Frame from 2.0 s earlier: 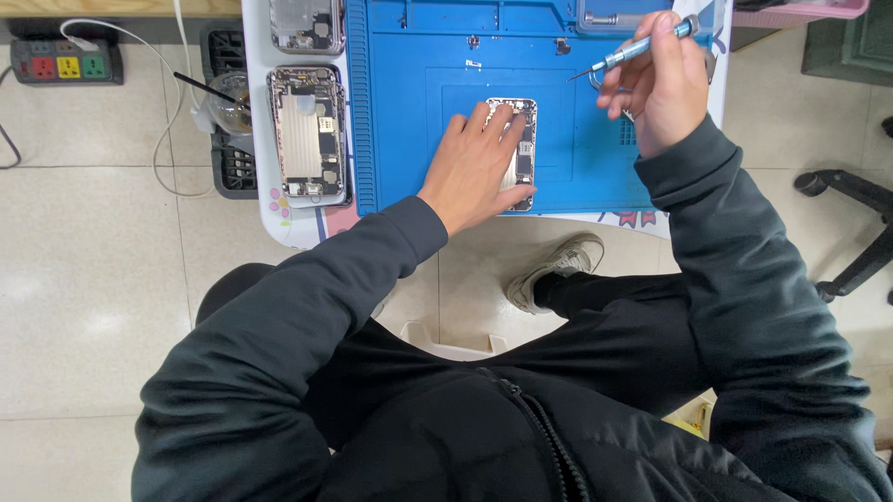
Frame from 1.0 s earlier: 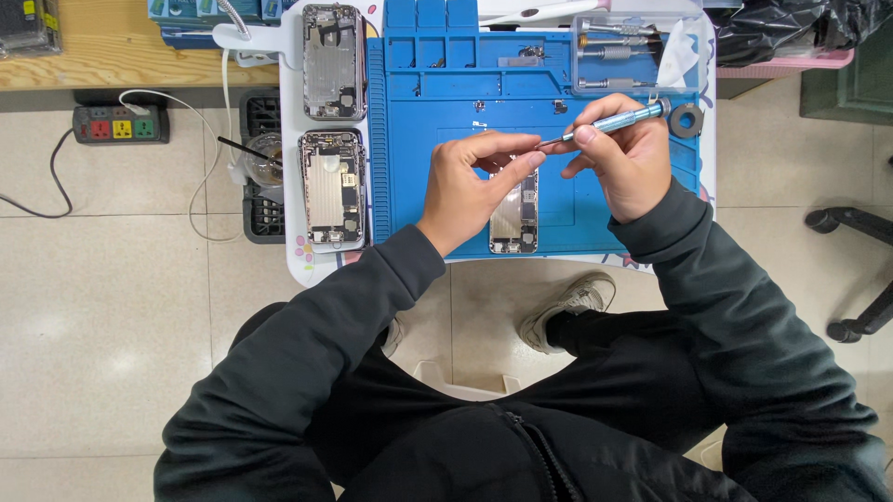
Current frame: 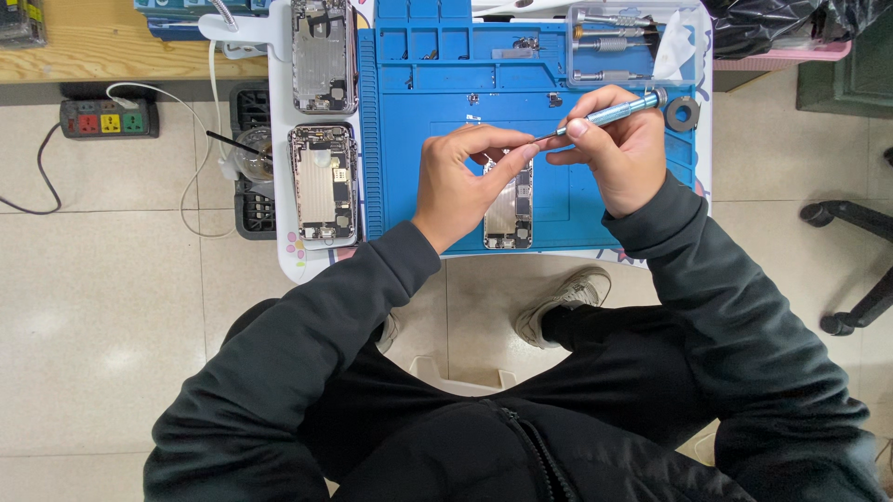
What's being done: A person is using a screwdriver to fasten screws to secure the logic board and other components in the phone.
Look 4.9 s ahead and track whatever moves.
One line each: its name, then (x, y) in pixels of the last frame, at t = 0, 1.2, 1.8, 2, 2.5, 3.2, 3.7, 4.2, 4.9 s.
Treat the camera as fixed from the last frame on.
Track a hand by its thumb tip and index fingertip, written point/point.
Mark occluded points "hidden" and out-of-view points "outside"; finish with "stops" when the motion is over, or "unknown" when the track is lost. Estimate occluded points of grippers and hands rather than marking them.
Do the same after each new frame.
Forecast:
light blue precision screwdriver: (601, 117) (605, 114) (557, 131) (553, 131) (549, 134) (549, 135) (545, 136) (545, 135) (539, 128)
left hand: (535, 148)/(538, 146) (526, 163)/(520, 138) (514, 210)/(497, 158) stops
right hand: (568, 123)/(572, 121) (567, 117)/(571, 117) (528, 134)/(533, 139) (527, 135)/(531, 140) (524, 138)/(527, 141) (523, 139)/(527, 143) (521, 141)/(524, 141) (520, 141)/(524, 141) (515, 144)/(527, 107)

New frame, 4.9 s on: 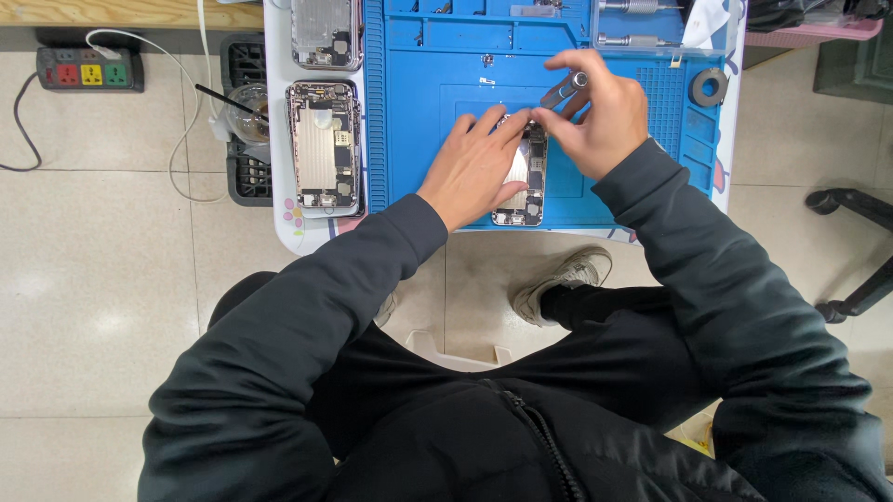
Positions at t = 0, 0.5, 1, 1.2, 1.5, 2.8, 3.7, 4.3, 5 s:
light blue precision screwdriver: (560, 93) (560, 100) hidden hidden hidden (563, 110) (637, 104) (630, 103) (662, 64)
left hand: (526, 185)/(517, 129) (524, 185)/(518, 121) (524, 184)/(515, 125) (524, 185)/(514, 125) (525, 183)/(515, 123) (524, 185)/(519, 123) (537, 150)/(533, 109) (555, 122)/(554, 127) (544, 93)/(535, 98)
right hand: (532, 111)/(549, 70) (540, 92)/(547, 97) (533, 94)/(543, 99) (532, 92)/(542, 94) (539, 92)/(547, 95) (557, 112)/(557, 100) (632, 96)/(635, 94) (612, 109)/(612, 98) (622, 59)/(620, 65)

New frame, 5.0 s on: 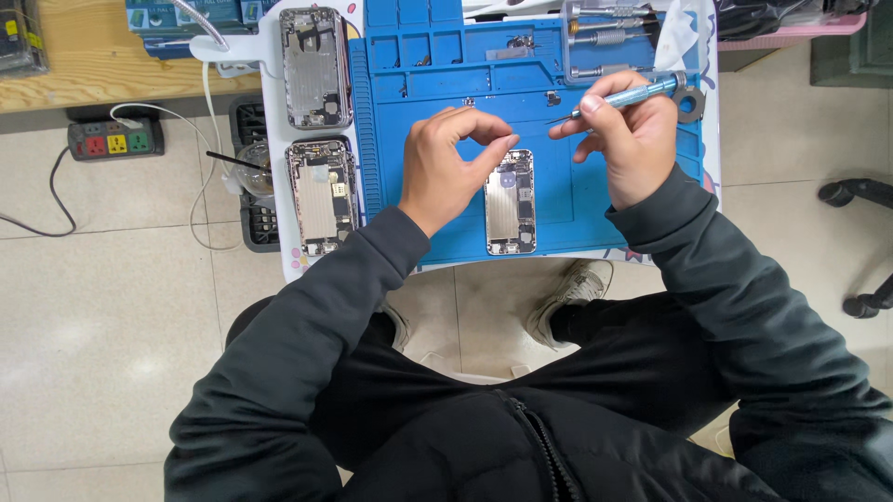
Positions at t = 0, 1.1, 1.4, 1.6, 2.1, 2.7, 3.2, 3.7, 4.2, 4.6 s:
light blue precision screwdriver: (622, 99) (603, 143) (603, 146) (604, 147) (604, 141) (571, 119) (546, 129) stops
left hand: (514, 136)/(506, 141) (529, 173)/(520, 176) (532, 176)/(523, 179) (534, 179)/(527, 180) (536, 176)/(524, 172) (511, 215)/(497, 164) (518, 229)/(498, 164) stops
right hand: (584, 98)/(585, 102) (558, 149)/(558, 152) (559, 152)/(560, 151) (560, 153)/(561, 152) (560, 147)/(562, 146) (537, 124)/(552, 110) (516, 134)/(532, 160) (516, 135)/(528, 148) (513, 139)/(523, 144) (513, 140)/(521, 142)

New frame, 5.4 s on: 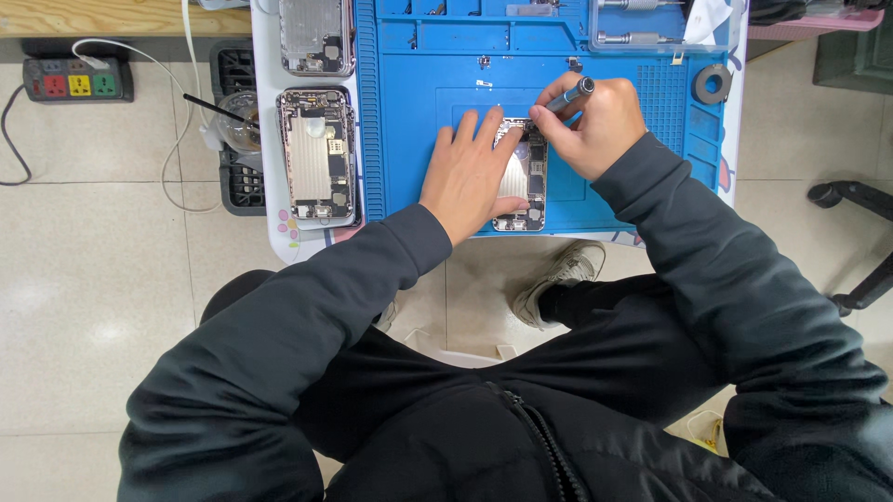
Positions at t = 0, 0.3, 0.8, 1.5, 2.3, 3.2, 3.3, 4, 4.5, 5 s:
light blue precision screwdriver: (562, 100) (562, 99) (557, 103) (552, 91) (600, 64) (624, 83) (624, 82) (630, 83) stops
left hand: (526, 206)/(513, 129) (526, 206)/(514, 131) (526, 205)/(512, 131) (517, 204)/(515, 130) (520, 184)/(516, 134) (550, 125)/(548, 127) (551, 125)/(549, 127) (557, 125)/(556, 119) stops
right hand: (532, 105)/(540, 109) (532, 107)/(540, 108) (526, 107)/(537, 109) (523, 110)/(550, 54) (564, 75)/(646, 0) (583, 78)/(597, 82) (588, 76)/(597, 80) (599, 75)/(608, 78) stops

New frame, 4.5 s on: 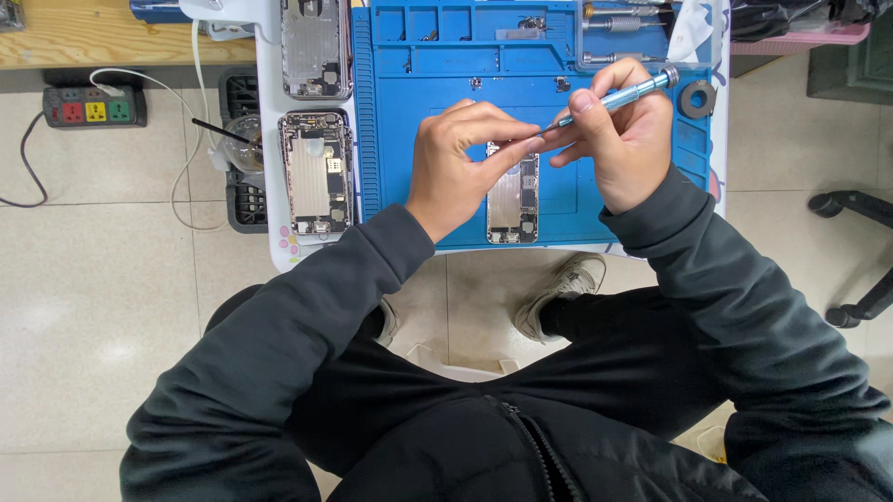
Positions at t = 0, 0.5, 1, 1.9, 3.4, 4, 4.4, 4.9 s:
light blue precision screwdriver: (611, 103) (611, 102) (623, 87) (557, 114) (545, 116) stops
left hand: (541, 141)/(539, 133) (542, 142)/(536, 134) (529, 155)/(522, 132) (505, 205)/(501, 153) stops
right hand: (575, 97)/(590, 100) (575, 97)/(589, 98) (585, 78)/(598, 83) (523, 118)/(540, 116) (514, 124)/(534, 121) stops

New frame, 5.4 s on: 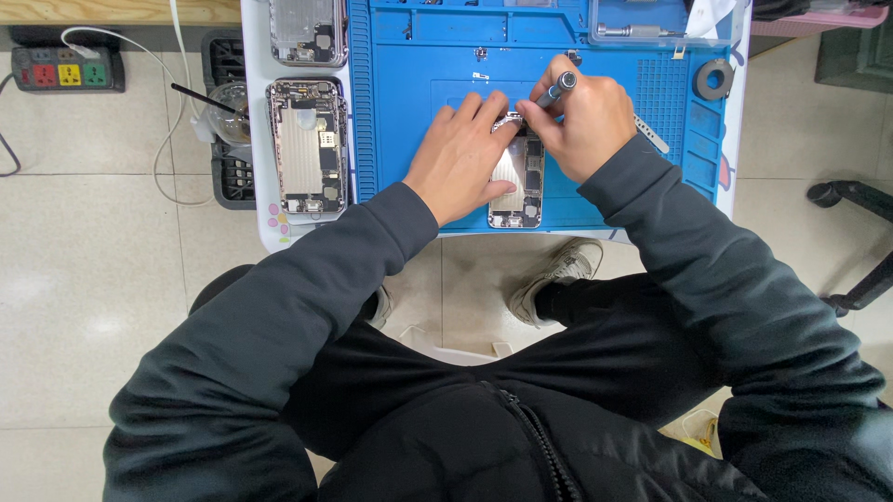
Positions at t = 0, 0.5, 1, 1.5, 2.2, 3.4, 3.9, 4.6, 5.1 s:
right hand: (521, 104)/(542, 99) (521, 100)/(539, 103) (513, 106)/(540, 43) (528, 77)/(542, 87) (527, 66)/(544, 72) (523, 81)/(529, 69) (523, 79)/(531, 79) (525, 87)/(539, 81) (527, 93)/(525, 65)

